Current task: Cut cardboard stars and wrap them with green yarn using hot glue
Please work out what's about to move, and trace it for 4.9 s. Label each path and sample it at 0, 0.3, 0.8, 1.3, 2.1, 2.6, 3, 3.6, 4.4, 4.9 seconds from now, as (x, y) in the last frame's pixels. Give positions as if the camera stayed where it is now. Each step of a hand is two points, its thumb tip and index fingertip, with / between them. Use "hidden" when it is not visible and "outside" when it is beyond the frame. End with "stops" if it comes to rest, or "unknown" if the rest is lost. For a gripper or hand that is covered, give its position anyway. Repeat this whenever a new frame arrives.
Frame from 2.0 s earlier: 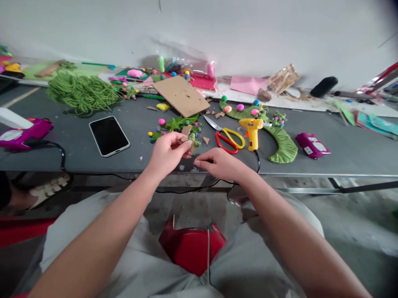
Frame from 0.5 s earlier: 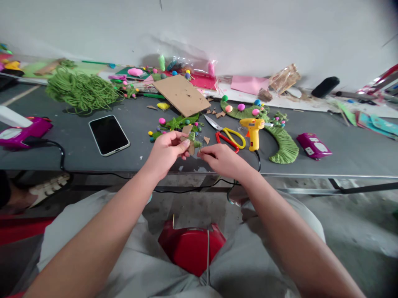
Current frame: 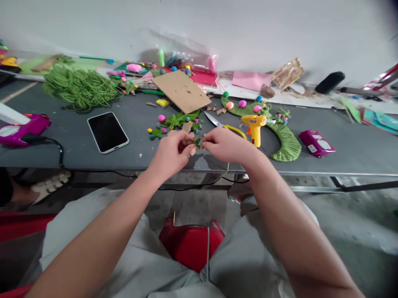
cardboard star wrapped with green yarn: (196, 146) (189, 143) (191, 140) (202, 150) (194, 141) (200, 153) (194, 141) (203, 153) (194, 139) (203, 152)
green yarn strand: (223, 175) (213, 181) (215, 178) (227, 172) (219, 178) (225, 174) (212, 184) (225, 173) (212, 185) (224, 174)
left hand: (195, 147)/(194, 144) (189, 139)/(185, 138) (190, 138)/(187, 136) (202, 152)/(199, 149) (194, 138)/(188, 135) (202, 153)/(198, 151) (193, 139)/(189, 138) (205, 152)/(201, 149) (195, 137)/(190, 136) (204, 150)/(201, 147)
right hand: (207, 146)/(210, 153) (197, 147)/(202, 156) (200, 149)/(204, 159) (210, 150)/(215, 157) (200, 151)/(210, 160) (211, 150)/(213, 156) (204, 151)/(203, 156) (211, 149)/(206, 154) (203, 153)/(204, 164) (210, 151)/(207, 158)

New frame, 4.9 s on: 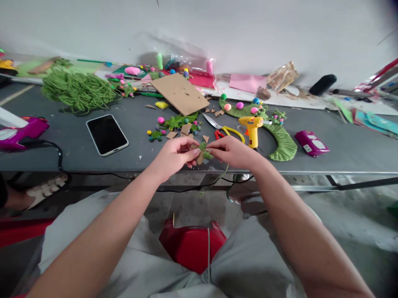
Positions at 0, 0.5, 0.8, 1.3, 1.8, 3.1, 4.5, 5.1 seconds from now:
cardboard star wrapped with green yarn: (202, 153) (199, 144) (196, 140) (201, 152) (194, 144) (194, 141) (198, 152) (204, 154)
green yarn strand: (223, 174) (215, 180) (212, 183) (225, 172) (211, 183) (214, 181) stops
left hand: (203, 151)/(200, 148) (200, 146)/(197, 144) (195, 137)/(192, 137) (202, 152)/(199, 148) (193, 140)/(190, 139) (192, 139)/(190, 137) (200, 148)/(198, 146) (203, 157)/(207, 158)
right hand: (209, 151)/(206, 158) (207, 149)/(211, 159) (202, 153)/(205, 164) (208, 148)/(204, 152) (200, 156)/(206, 166) (200, 153)/(204, 164) (207, 155)/(199, 149) (208, 152)/(204, 153)

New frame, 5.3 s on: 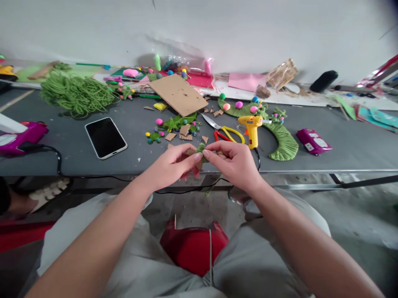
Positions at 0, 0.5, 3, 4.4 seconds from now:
cardboard star wrapped with green yarn: (200, 156) (199, 158) (146, 107) (172, 127)
green yarn strand: (215, 182) (215, 182) (194, 101) (200, 148)
left hand: (204, 157)/(199, 164) (203, 153)/(201, 152) (148, 95)/(144, 101) (173, 128)/(171, 128)
right hand: (204, 153)/(203, 155) (201, 154)/(202, 157) (184, 26)/(192, 48) (228, 144)/(231, 140)

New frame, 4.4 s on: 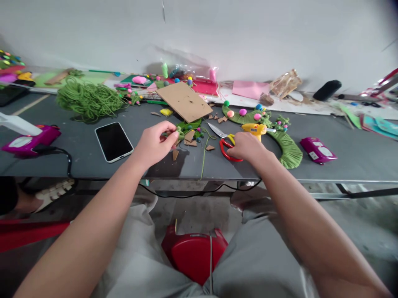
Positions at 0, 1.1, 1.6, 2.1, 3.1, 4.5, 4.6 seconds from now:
cardboard star wrapped with green yarn: (178, 134) (171, 135) (171, 135) (168, 133) (182, 130) (208, 159) (207, 158)
red and yellow scissors: (224, 140) (207, 146) (206, 146) (207, 146) (217, 159) stops
green yarn strand: (205, 155) (202, 164) (202, 164) (202, 164) (212, 142) stops
left hand: (179, 135)/(177, 135) (171, 136)/(171, 133) (171, 136)/(170, 133) (167, 132)/(166, 131) (180, 129)/(177, 128) (209, 153)/(204, 146) (209, 152)/(203, 146)
right hand: (232, 151)/(234, 147) (212, 153)/(220, 148) (211, 152)/(220, 151) (210, 153)/(221, 149) (216, 149)/(214, 139) (215, 159)/(214, 158) (214, 158)/(214, 158)

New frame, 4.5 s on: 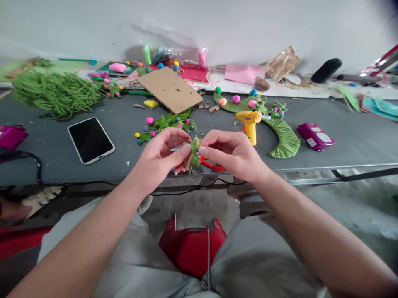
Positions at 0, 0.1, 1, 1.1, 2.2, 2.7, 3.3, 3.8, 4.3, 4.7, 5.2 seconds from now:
yellow hot glue gun: (249, 123) (249, 123) (249, 123) (249, 123) (249, 123) (249, 122) (243, 133) (232, 144) stops
left hand: (194, 147)/(190, 140) (194, 147)/(189, 140) (191, 150)/(193, 146) (192, 151)/(194, 146) (196, 151)/(196, 148) (195, 151)/(195, 150) (190, 143)/(190, 143) stops
right hand: (199, 154)/(200, 153) (199, 154)/(200, 153) (197, 153)/(198, 154) (197, 153)/(198, 155) (222, 151)/(237, 160) (244, 134)/(253, 138) (233, 144)/(229, 147) (222, 157)/(226, 163) stops

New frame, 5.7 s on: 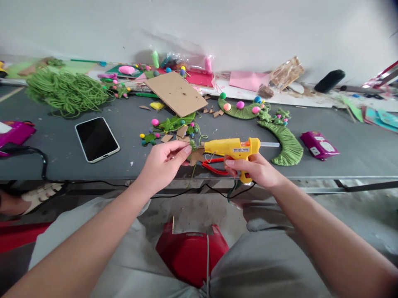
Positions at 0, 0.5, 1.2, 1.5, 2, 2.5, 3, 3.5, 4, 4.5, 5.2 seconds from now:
yellow hot glue gun: (237, 150) (237, 150) (258, 135) (256, 144) (239, 154) (238, 154) (238, 155) (239, 155) (240, 155) stops
left hand: (196, 148)/(196, 148) (196, 148)/(195, 148) (193, 150)/(193, 152) (188, 153)/(192, 151) (190, 156)/(195, 151) (190, 157)/(195, 152) (191, 156)/(196, 152) (191, 156)/(196, 152) (190, 156)/(195, 152) (190, 155)/(195, 152) (193, 152)/(194, 152)
right hand: (225, 163)/(231, 170) (225, 163)/(232, 171) (244, 139)/(244, 148) (241, 151)/(241, 159) (227, 165)/(220, 162) (225, 164)/(215, 155) (225, 166)/(214, 155) (225, 166)/(214, 154) (227, 165)/(220, 164) stops

